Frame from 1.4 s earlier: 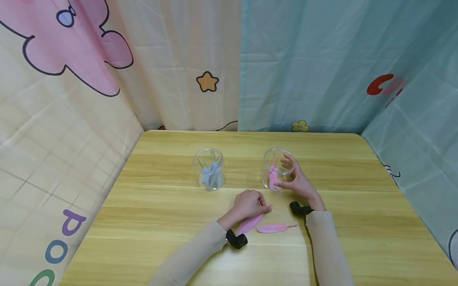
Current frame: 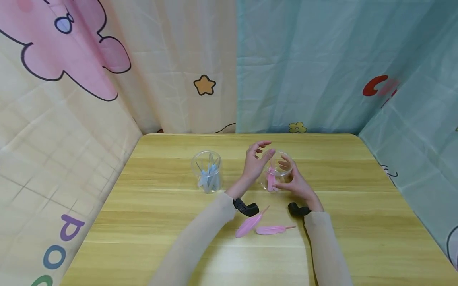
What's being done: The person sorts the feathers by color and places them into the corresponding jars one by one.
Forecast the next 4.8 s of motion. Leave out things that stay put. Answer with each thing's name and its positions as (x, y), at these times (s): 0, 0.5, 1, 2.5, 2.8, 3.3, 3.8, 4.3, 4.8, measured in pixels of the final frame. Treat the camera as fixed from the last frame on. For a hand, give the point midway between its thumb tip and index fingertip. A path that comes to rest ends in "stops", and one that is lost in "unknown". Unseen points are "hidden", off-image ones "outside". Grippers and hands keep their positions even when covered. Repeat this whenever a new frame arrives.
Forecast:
long pink feather: (250, 225) (250, 225) (248, 227) (265, 159) (271, 152) (266, 164) stops
left hand: (271, 147) (259, 173) (267, 216) (264, 135) (264, 134) (255, 150) (263, 211) (258, 230) (257, 227)

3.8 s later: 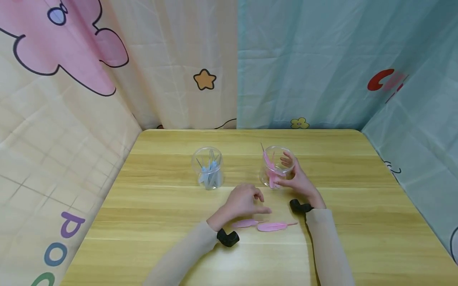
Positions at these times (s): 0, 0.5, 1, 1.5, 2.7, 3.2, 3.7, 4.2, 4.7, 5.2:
broad pink feather: (273, 226) (273, 226) (273, 226) (273, 226) (273, 226) (273, 226) (273, 226) (273, 202) (273, 182) (274, 165)
left hand: (265, 209) (260, 228) (259, 225) (264, 201) (264, 142) (279, 201) (292, 234) (292, 233) (286, 223) (283, 163)

